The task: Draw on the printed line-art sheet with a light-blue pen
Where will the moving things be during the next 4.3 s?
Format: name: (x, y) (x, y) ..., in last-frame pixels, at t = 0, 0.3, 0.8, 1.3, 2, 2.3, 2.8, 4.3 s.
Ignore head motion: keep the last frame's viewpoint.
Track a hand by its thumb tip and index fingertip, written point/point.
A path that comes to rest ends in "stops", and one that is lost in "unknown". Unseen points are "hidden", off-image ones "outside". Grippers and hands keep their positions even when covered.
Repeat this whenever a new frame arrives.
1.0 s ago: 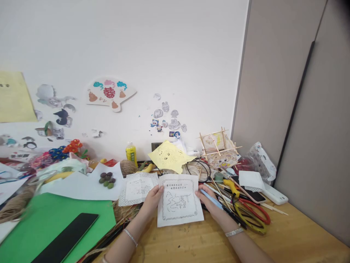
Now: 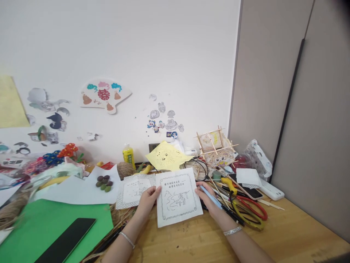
printed line-art sheet: (178, 198) (177, 198) (169, 208) (169, 221) (177, 204) (180, 197) (185, 208) (184, 211)
light-blue pen: (211, 197) (213, 195) (207, 196) (207, 197) (210, 199) (212, 195) (222, 202) (192, 213)
right hand: (196, 189)/(196, 186) (196, 189)/(195, 186) (192, 192)/(191, 191) (193, 192)/(194, 186) (195, 189)/(195, 190) (197, 187)/(197, 188) (204, 184)/(199, 185) (179, 218)/(187, 226)

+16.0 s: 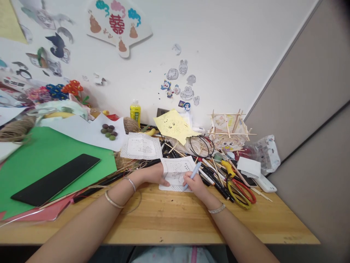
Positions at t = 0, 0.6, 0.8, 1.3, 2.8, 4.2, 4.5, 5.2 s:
light-blue pen: (192, 175) (195, 175) (194, 174) (195, 174) (195, 174) (199, 172) (196, 173) (196, 173)
left hand: (169, 188)/(180, 168) (169, 188)/(180, 168) (169, 188)/(180, 168) (169, 188)/(180, 167) (168, 186)/(179, 168) (163, 178)/(171, 168) (165, 181)/(171, 168) (164, 182)/(172, 168)
right hand: (184, 178)/(186, 185) (184, 176)/(188, 184) (185, 176)/(188, 184) (185, 176)/(187, 183) (186, 175)/(189, 183) (189, 171)/(191, 178) (186, 173)/(188, 180) (185, 173)/(188, 180)

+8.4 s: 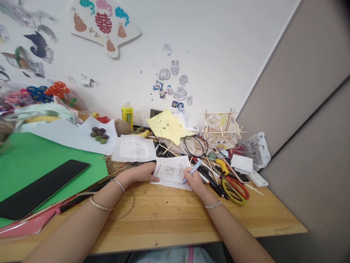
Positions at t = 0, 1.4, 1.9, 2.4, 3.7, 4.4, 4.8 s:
printed line-art sheet: (172, 172) (172, 172) (172, 171) (167, 157) (170, 193) (163, 201) (158, 210)
light-blue pen: (192, 172) (191, 173) (192, 170) (214, 164) (190, 164) (197, 168) (197, 169)
left hand: (159, 182)/(166, 171) (159, 182)/(165, 171) (165, 171)/(167, 170) (159, 151)/(163, 149) (162, 152)/(173, 158) (161, 174)/(164, 176) (169, 189)/(172, 182)
right hand: (183, 172)/(185, 179) (183, 174)/(184, 181) (184, 172)/(185, 179) (205, 161)/(202, 163) (184, 173)/(185, 175) (186, 164)/(185, 168) (183, 167)/(183, 170)

